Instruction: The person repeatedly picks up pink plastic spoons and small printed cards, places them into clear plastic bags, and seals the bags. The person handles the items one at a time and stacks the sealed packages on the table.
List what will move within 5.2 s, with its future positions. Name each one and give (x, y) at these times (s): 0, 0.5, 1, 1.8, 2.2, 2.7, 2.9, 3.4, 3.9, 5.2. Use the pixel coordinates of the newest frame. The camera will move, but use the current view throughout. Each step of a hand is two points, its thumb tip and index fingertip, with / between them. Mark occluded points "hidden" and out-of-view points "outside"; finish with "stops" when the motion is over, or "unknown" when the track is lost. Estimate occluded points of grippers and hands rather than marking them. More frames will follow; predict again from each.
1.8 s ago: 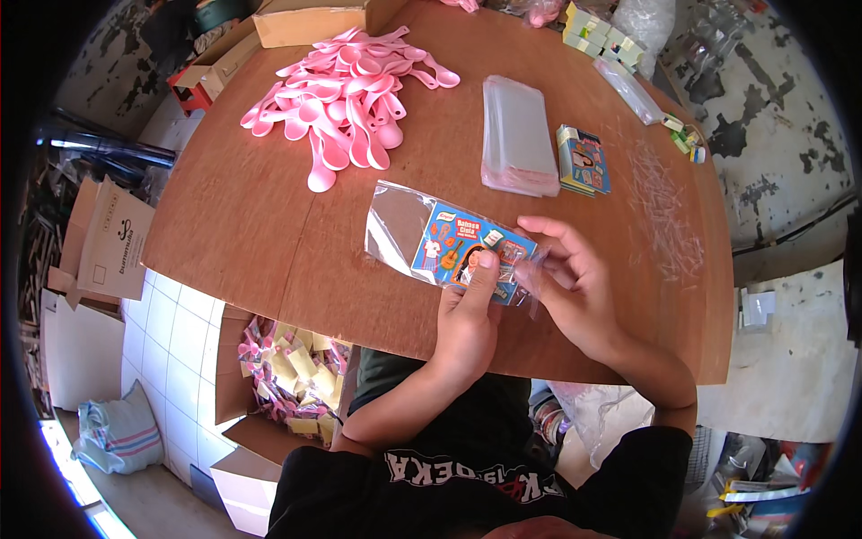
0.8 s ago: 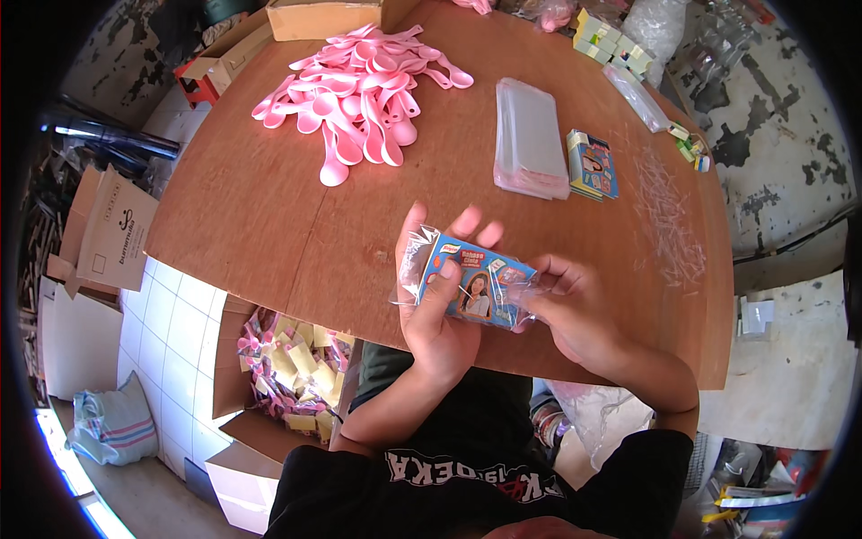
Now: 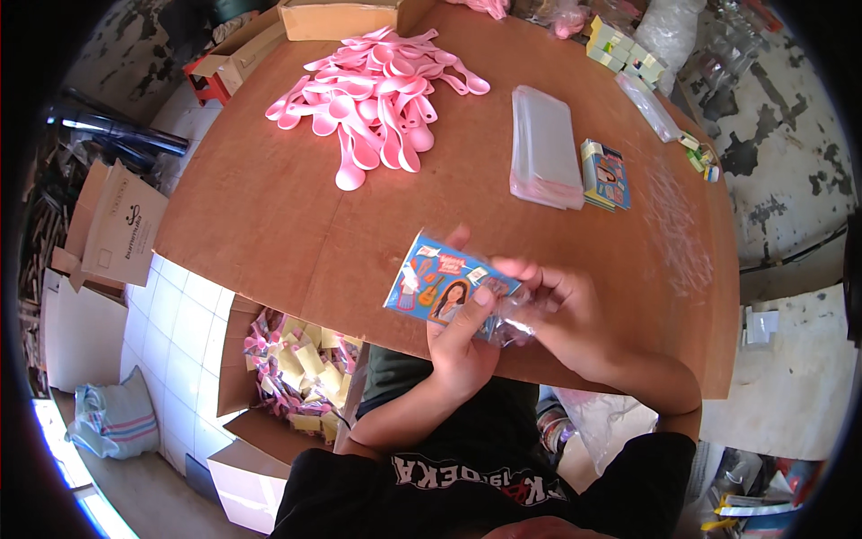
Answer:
clear plastic bag: (465, 292) (358, 279) (353, 279) (378, 277) (400, 252) (461, 265) (475, 272) (524, 281) (602, 243) (591, 315)
blue printed card with yellow back: (451, 286) (326, 260) (317, 258) (334, 262) (350, 244) (412, 247) (428, 251) (476, 260) hidden (563, 356)
pink plastic spoon: (471, 80) (471, 80) (472, 89) (429, 222) (526, 252) (552, 300) (544, 298) (546, 296) (614, 250) (580, 348)
left hand: (476, 289)/(453, 224) (309, 239)/(331, 213) (310, 245)/(327, 218) (317, 244)/(336, 217) (329, 224)/(353, 193) (397, 225)/(420, 198) (412, 233)/(438, 202) (477, 235)/(506, 226) (535, 280)/(509, 211) (566, 295)/(586, 282)
right hand: (508, 305)/(510, 298) (498, 254)/(491, 252) (481, 114)/(480, 109) (470, 217)/(464, 204) (561, 270)/(557, 263) (590, 311)/(579, 303) (587, 308)/(575, 297) (593, 302)/(591, 274) (633, 239)/(626, 235) (668, 270)/(677, 262)

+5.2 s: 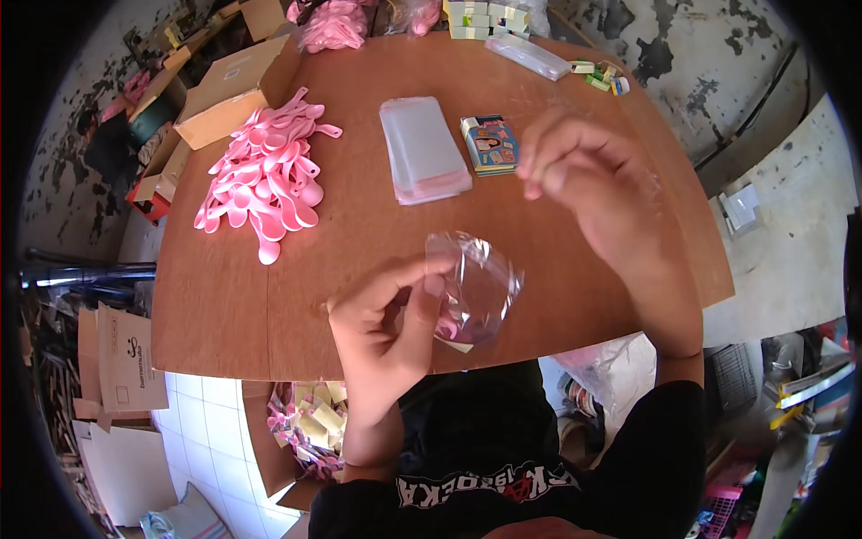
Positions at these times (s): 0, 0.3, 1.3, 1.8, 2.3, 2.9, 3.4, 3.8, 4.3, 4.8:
clear plastic bag: (471, 290) (472, 282) (455, 250) (447, 230) (435, 228) (439, 231) (443, 240) (422, 225) (309, 433) hidden
blue printed card with yellow back: (458, 338) (465, 328) hidden (450, 251) (437, 252) (441, 251) (446, 254) (423, 243) (310, 441) hidden
pink plastic spoon: (448, 327) (464, 309) (439, 276) (450, 234) (434, 206) (437, 208) (442, 213) (414, 197) (310, 423) hidden
clear plastic bag: hidden hidden hidden hidden hidden hidden hidden hidden (435, 141) (418, 149)
left hand: (437, 281)/(450, 262) (451, 274)/(459, 249) (423, 250)/(425, 236) (455, 243)/(421, 177) (436, 201)/(440, 195) (411, 197)/(422, 193) (406, 210)/(419, 204) (404, 223)/(391, 197) (316, 448)/(314, 426) (388, 224)/(400, 212)
right hand: (525, 211)/(525, 199) (506, 255)/(504, 245) (574, 142)/(574, 106) (449, 207)/(448, 203) (447, 187)/(441, 185) (458, 191)/(449, 186) (469, 200)/(458, 201) (455, 198)/(451, 185) (451, 206)/(446, 201) (440, 177)/(448, 175)

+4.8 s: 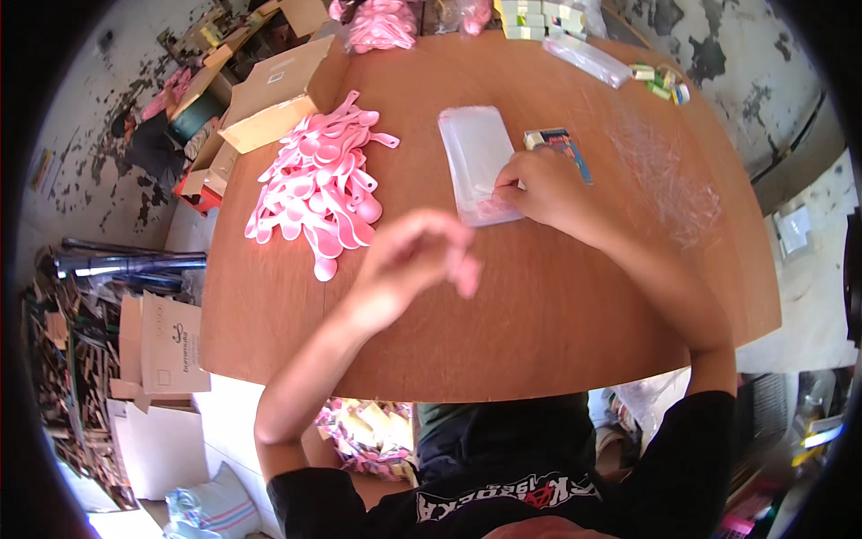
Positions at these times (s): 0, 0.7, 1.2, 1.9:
clear plastic bag: (480, 164) (433, 174) (421, 164) (411, 169)
blue printed card with yellow back: (563, 151) (558, 158) (591, 201) (501, 208)
left hand: (454, 258)/(466, 246) (458, 184)/(478, 176) (452, 174)/(462, 162) (445, 175)/(454, 160)
right hand: (503, 195)/(511, 193) (561, 170)/(576, 157) (606, 191)/(602, 193) (515, 206)/(516, 204)

